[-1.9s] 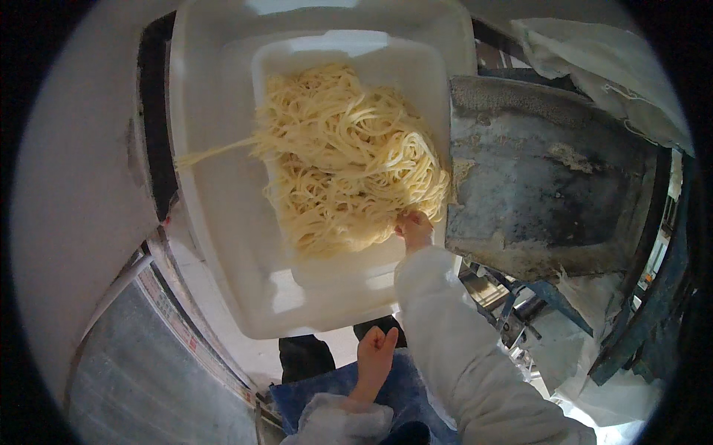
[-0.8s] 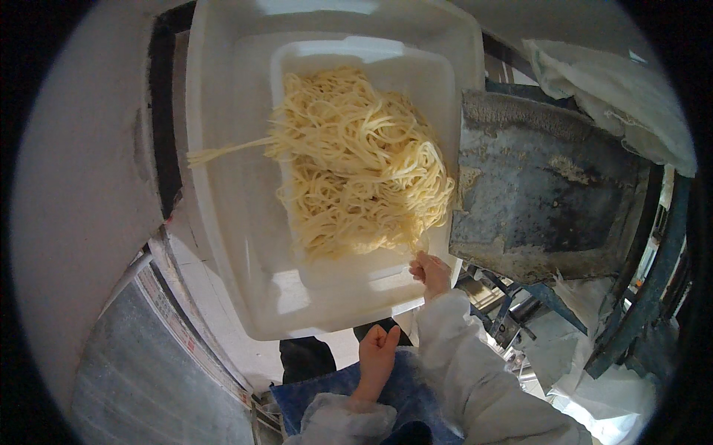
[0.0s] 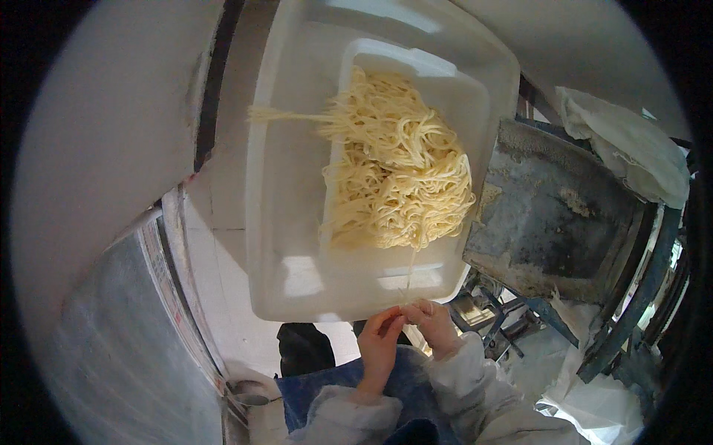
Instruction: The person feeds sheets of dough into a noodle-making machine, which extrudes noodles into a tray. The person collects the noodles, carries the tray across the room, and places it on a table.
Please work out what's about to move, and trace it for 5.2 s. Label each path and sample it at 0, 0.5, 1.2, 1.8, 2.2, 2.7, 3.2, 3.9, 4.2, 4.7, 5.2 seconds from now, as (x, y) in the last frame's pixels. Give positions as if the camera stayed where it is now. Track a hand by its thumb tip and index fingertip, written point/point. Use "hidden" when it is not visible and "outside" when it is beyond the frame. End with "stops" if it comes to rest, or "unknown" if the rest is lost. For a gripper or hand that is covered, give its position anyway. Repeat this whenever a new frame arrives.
white plastic tray: (403, 161) (403, 161) (403, 161) (403, 161) (403, 161) (403, 161) (403, 161) (393, 161) (371, 170) (344, 155) (356, 155)
pile of yellow noodles: (396, 167) (395, 168) (371, 183) (407, 157) (382, 172) (400, 158) (400, 158) (389, 159) (359, 174) (343, 162) (347, 162)
left hand: (401, 320)/(396, 309) (414, 319)/(409, 315) (237, 317)/(246, 304) (279, 303)/(285, 295) (300, 298)/(307, 290) (324, 289)/(333, 278) (361, 212)/(344, 198) (320, 210)/(310, 209) (273, 229)/(266, 227) (257, 173)/(250, 163) (260, 171)/(263, 171)
right hand: (406, 309)/(405, 316) (416, 297)/(413, 315) (349, 139)/(353, 96) (483, 132)/(488, 120) (350, 119)/(349, 94) (456, 171)/(463, 179) (393, 299)/(393, 301) (434, 251)/(440, 254) (431, 247)/(429, 246) (384, 182)/(402, 166) (435, 171)/(424, 167)

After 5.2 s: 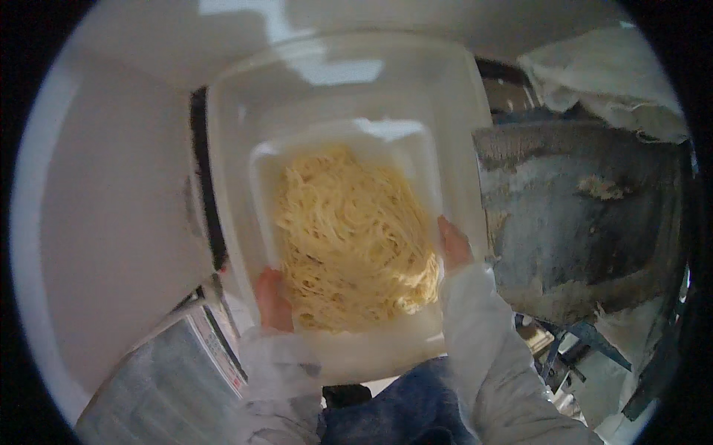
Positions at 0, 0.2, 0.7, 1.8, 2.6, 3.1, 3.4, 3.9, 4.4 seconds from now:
white plastic tray: (351, 234) (348, 231) (340, 344) outside (526, 428) (564, 424) (583, 412) (577, 420) outside
pile of yellow noodles: (351, 239) (352, 239) (326, 344) outside (524, 426) (560, 423) (579, 411) (576, 417) outside
left hand: (270, 270)/(274, 268) (267, 278)/(270, 270) (152, 388)/(135, 349) unknown
right hand: (443, 219)/(432, 218) (446, 222)/(438, 220) (477, 401)/(459, 378) outside outside outside outside (571, 438)/(571, 436) outside

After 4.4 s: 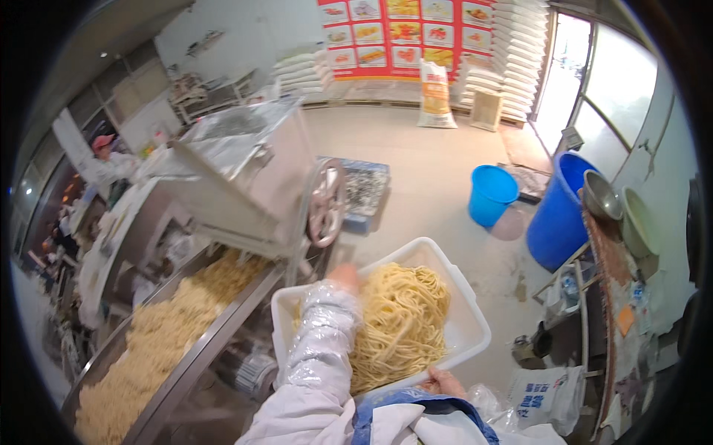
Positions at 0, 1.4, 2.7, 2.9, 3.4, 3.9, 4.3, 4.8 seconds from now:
white plastic tray: (390, 323) (393, 98) (258, 104) (243, 110) (203, 124) (177, 132) (159, 144) (143, 154)
pile of yellow noodles: (396, 323) (390, 99) (260, 104) (243, 110) (205, 124) (178, 131) (160, 144) (143, 154)
left hand: (358, 281)/(351, 276) (363, 99)/(358, 99) (245, 113)/(239, 117) (229, 120)/(224, 122) (190, 134)/(188, 136) (167, 141)/(164, 144) (149, 152)/(147, 154) (134, 162)/(132, 164)
right hand: (433, 367)/(421, 368) (407, 101)/(404, 105) (277, 95)/(277, 98) (257, 101)/(257, 104) (217, 116)/(217, 118) (187, 123)/(188, 124) (169, 137)/(170, 138) (151, 147)/(152, 148)

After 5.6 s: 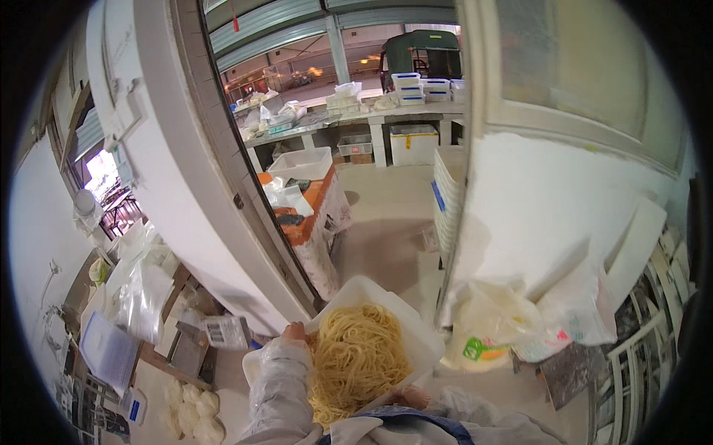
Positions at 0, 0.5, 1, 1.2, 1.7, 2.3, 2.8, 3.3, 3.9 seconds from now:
white plastic tray: (356, 350) (369, 233) (382, 178) (387, 167) (370, 145) (328, 133) (310, 122) (307, 119) (296, 110)
pile of yellow noodles: (356, 357) (367, 238) (384, 181) (389, 168) (371, 147) (328, 134) (310, 124) (307, 120) (295, 111)
left hand: (309, 337)/(298, 327) (332, 227)/(330, 225) (361, 172)/(360, 173) (371, 165)/(371, 165) (353, 150)/(351, 148) (312, 140)/(307, 141) (296, 128)/(294, 130) (293, 123)/(292, 123) (285, 117)/(285, 115)
right hand: (389, 394)/(385, 397) (385, 266)/(384, 264) (400, 196)/(397, 198) (398, 174)/(396, 178) (382, 148)/(379, 152) (345, 137)/(345, 140) (326, 124)/(324, 128) (328, 115)/(329, 115) (290, 111)/(289, 110)

